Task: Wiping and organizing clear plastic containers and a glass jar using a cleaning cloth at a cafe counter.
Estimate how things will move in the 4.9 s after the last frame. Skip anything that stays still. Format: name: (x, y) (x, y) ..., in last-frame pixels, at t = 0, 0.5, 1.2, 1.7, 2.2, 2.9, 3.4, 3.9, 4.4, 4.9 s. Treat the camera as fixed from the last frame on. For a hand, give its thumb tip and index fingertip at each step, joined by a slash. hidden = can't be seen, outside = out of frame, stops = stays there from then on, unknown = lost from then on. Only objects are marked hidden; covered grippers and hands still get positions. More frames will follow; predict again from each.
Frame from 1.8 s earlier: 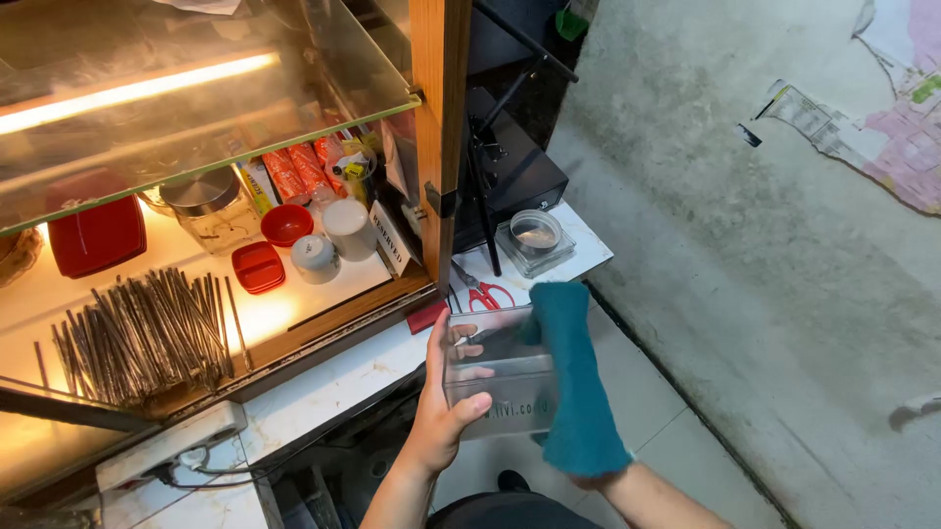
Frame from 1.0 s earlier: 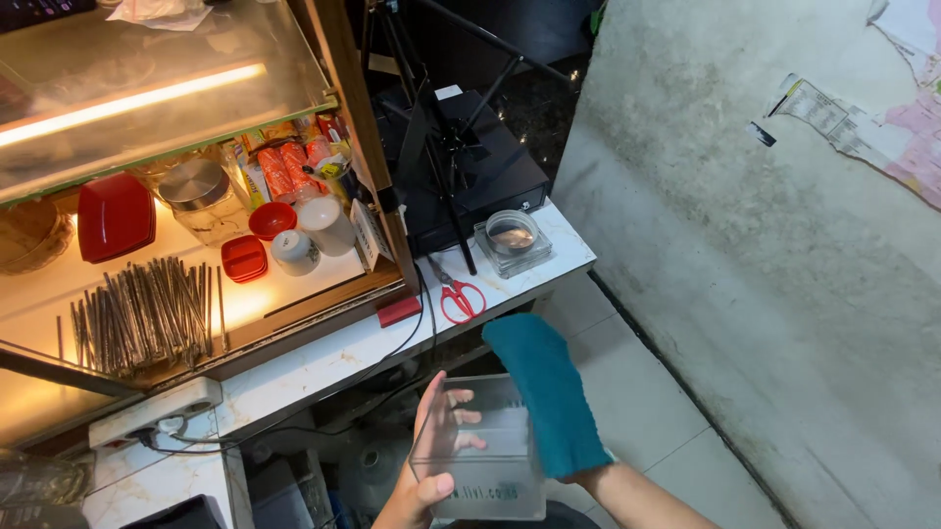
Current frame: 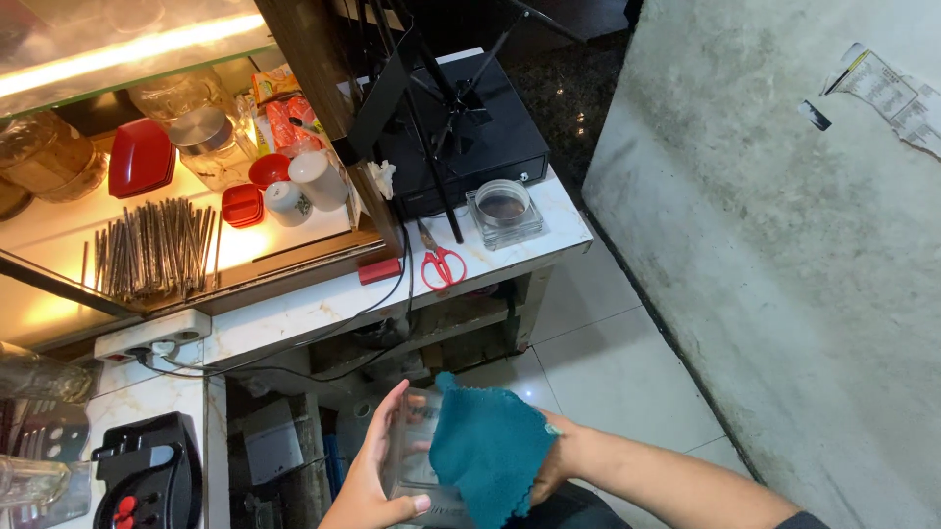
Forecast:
clear plastic container with green lettering: (434, 458) (449, 466) (440, 442) (423, 444) (416, 461) (415, 454) (387, 461) (410, 467) (431, 474) (435, 480)
teal cleaning cloth: (488, 445) (504, 465) (489, 449) (480, 466) (452, 449) (480, 451) (451, 464) (456, 445) (467, 478) (472, 493)
left hand: (425, 493)/(405, 384) (451, 521)/(427, 386) (378, 447)/(408, 381) (418, 503)/(383, 406) (360, 447)/(392, 404) (379, 494)/(378, 409) (384, 523)/(343, 426) (354, 468)/(402, 419) (371, 467)/(436, 437) (375, 480)/(411, 422)
right hand: (502, 505)/(455, 487) outside/(484, 509) (481, 516)/(464, 495) (464, 500)/(448, 476) (437, 509)/(410, 492) (443, 514)/(428, 470) outside/(398, 485) (424, 487)/(419, 469) (457, 524)/(424, 507) outside

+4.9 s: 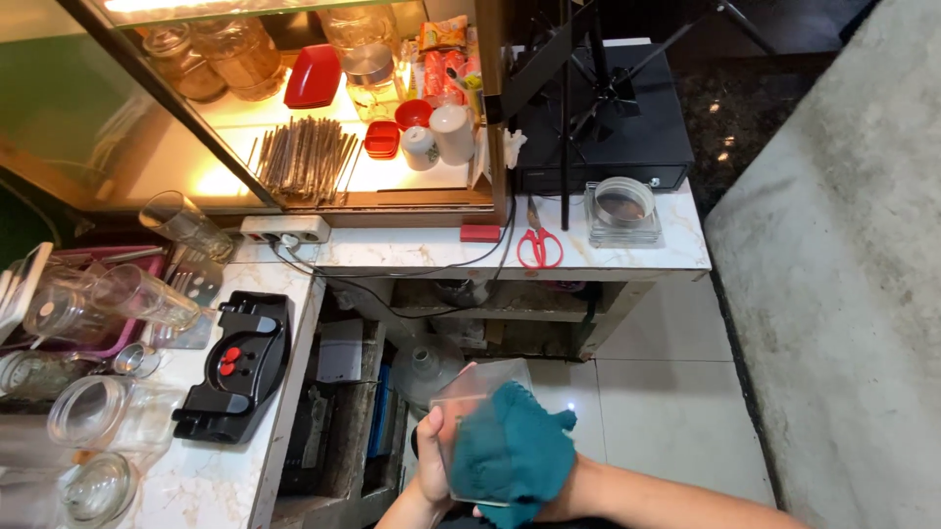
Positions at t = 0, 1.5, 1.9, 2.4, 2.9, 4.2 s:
clear plastic container with green lettering: (481, 429) (414, 391) (391, 401) (383, 389) (381, 396) (360, 404)
teal cleaning cloth: (515, 453) (420, 401) (395, 398) (409, 378) (416, 383) (393, 424)
left hand: (431, 406)/(473, 371) (384, 397)/(411, 379) (358, 402)/(393, 369) (346, 388)/(385, 358) (345, 395)/(389, 359) (327, 438)/(364, 364)
right hand: (480, 514)/(471, 486) (396, 463)/(378, 413) (359, 440)/(345, 422) (387, 404)/(369, 392) (393, 428)/(378, 406) (414, 470)/(386, 428)

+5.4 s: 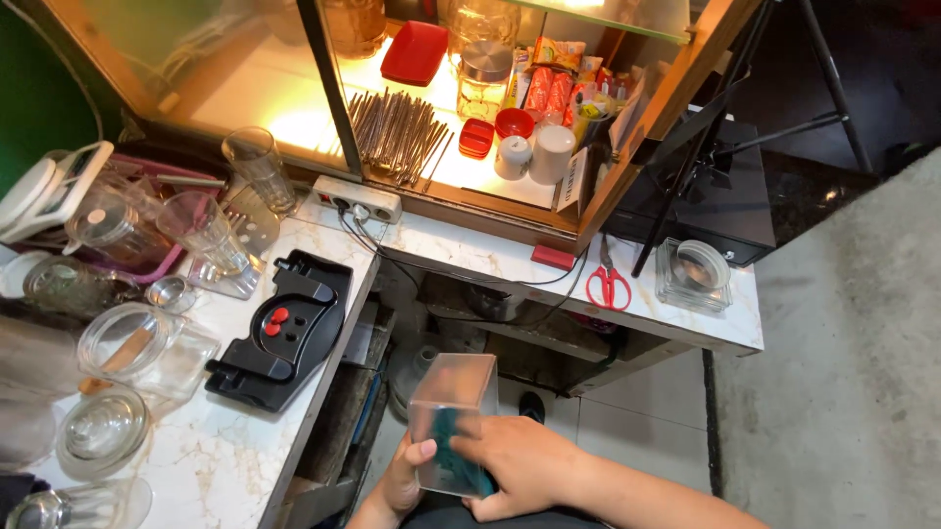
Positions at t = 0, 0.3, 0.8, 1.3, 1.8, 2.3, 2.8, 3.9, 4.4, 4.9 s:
clear plastic container with green lettering: (451, 420) (430, 409) (412, 382) (489, 426) (470, 410) (471, 402) (407, 403) (421, 394) (431, 384) (407, 391)
teal cleaning cloth: (456, 458) (441, 432) (512, 413) (536, 471) (499, 484) (513, 481) (489, 404) (561, 357) (560, 329) (540, 385)
left hand: (428, 444)/(445, 378) (406, 428)/(427, 369) (407, 426)/(385, 335) (473, 491)/(449, 361) (458, 478)/(430, 355) (468, 468)/(428, 350) (382, 436)/(403, 354) (394, 405)/(430, 369) (398, 396)/(444, 358) (374, 403)/(418, 360)
right hand: (473, 507)/(457, 452) (452, 471)/(450, 435) (518, 394)/(502, 386) (483, 410)/(471, 395) (466, 446)/(452, 410) (484, 446)/(458, 432) (497, 416)/(480, 417) (569, 355)/(576, 334) (608, 361)/(600, 327) (573, 346)/(541, 347)

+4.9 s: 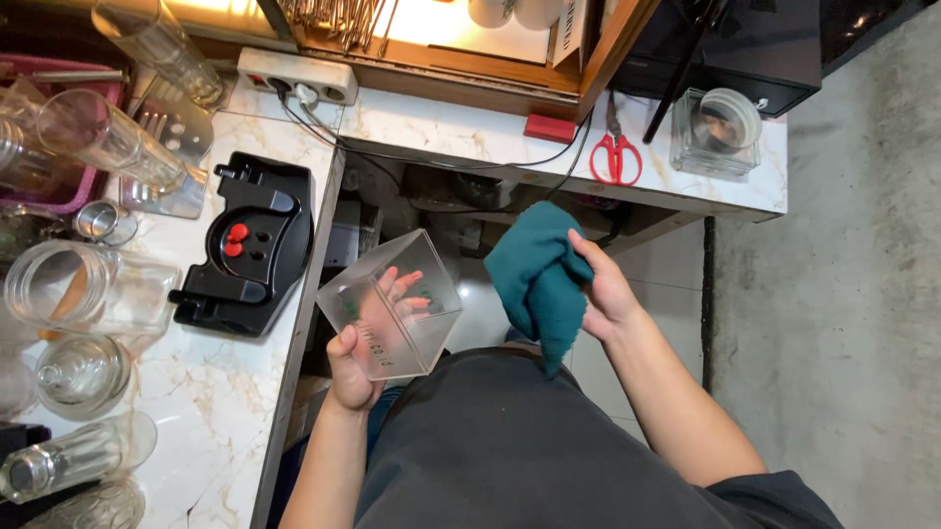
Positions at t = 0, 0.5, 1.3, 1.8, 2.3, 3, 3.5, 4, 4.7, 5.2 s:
clear plastic container with green lettering: (390, 306) (401, 313) (435, 331) (461, 336) (475, 323) (432, 273) (465, 290) (470, 313) (417, 291) (432, 306)
teal cleaning cloth: (540, 279) (481, 266) (456, 302) (484, 284) (498, 285) (500, 268) (512, 301) (522, 280) (497, 322) (475, 331)
left hand: (350, 326)/(399, 267) (350, 320)/(421, 281) (401, 348)/(436, 297) (441, 379)/(429, 281) (449, 343)/(452, 268) (408, 305)/(406, 218) (438, 324)/(438, 228) (454, 353)/(429, 249) (369, 260)/(380, 247) (437, 316)/(414, 262)
right hand: (576, 234)/(538, 237) (484, 360)/(476, 324) (448, 335)/(452, 246) (466, 280)/(470, 275) (476, 278)/(478, 261) (493, 289)/(484, 270) (475, 324)/(451, 270) (467, 340)/(446, 319) (495, 361)/(459, 326) (461, 316)/(443, 268)

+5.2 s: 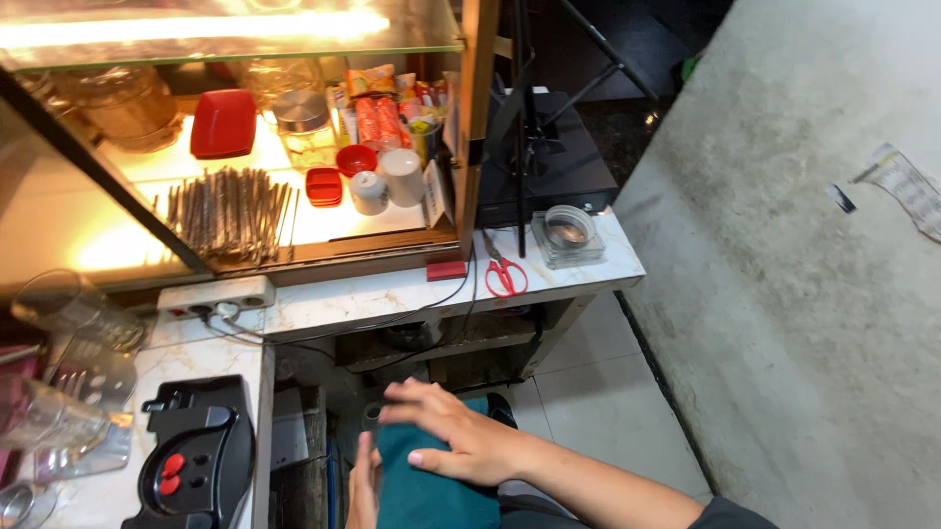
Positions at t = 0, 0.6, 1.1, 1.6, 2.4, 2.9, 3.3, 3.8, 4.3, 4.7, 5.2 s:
clear plastic container with green lettering: (395, 470) (426, 485) hidden hidden hidden (399, 397) (337, 397) outside outside outside outside
teal cleaning cloth: (431, 478) (462, 469) (405, 484) (364, 493) (423, 484) (460, 398) (419, 377) (362, 424) (359, 406) (388, 428) (386, 470)
left hand: (401, 479)/(363, 432) (432, 516)/(390, 444) (415, 514)/(385, 463) unknown
right hand: (413, 467)/(386, 428) (462, 441)/(440, 425) outside/(373, 480) outside/(348, 453) (427, 504)/(385, 418) (470, 403)/(423, 354) (405, 419)/(357, 389) (323, 419)/(301, 460) (344, 426)/(312, 453) (425, 420)/(382, 435) (448, 528)/outside

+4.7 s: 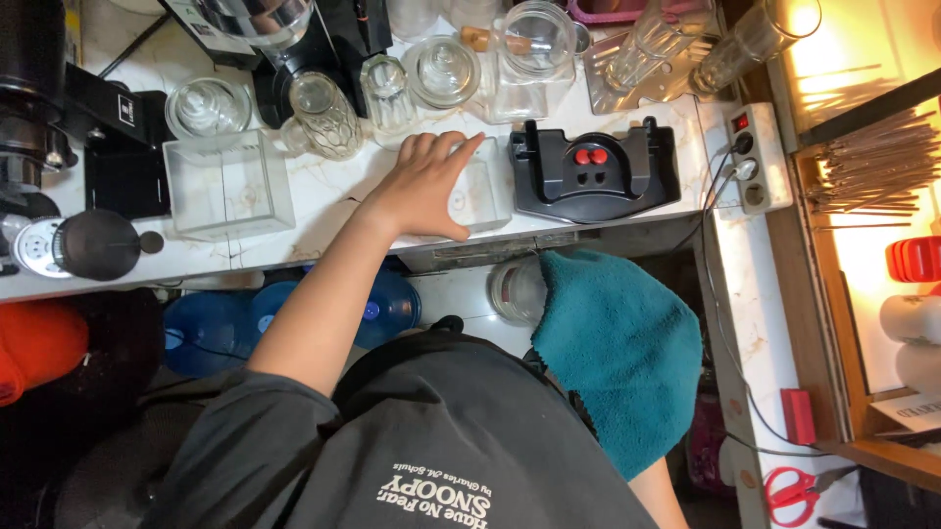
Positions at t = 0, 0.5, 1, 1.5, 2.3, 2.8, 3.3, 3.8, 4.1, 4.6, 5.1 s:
teal cleaning cloth: (620, 353) (591, 359) (521, 345) (580, 393) outside outside outside outside outside outside outside
clear plastic container: (228, 185) (228, 185) (224, 205) (456, 325) outside outside outside (550, 520) (542, 527) outside (548, 525)
left hand: (461, 233)/(479, 132) (408, 235)/(394, 166) (259, 224)/(229, 240) (406, 275)/(398, 304) outside outside outside (656, 514)/outside outside outside outside
right hand: (634, 398)/(608, 343) (539, 421)/(523, 356) (407, 293)/(410, 224) (511, 380)/(554, 316) outside outside outside outside outside outside outside

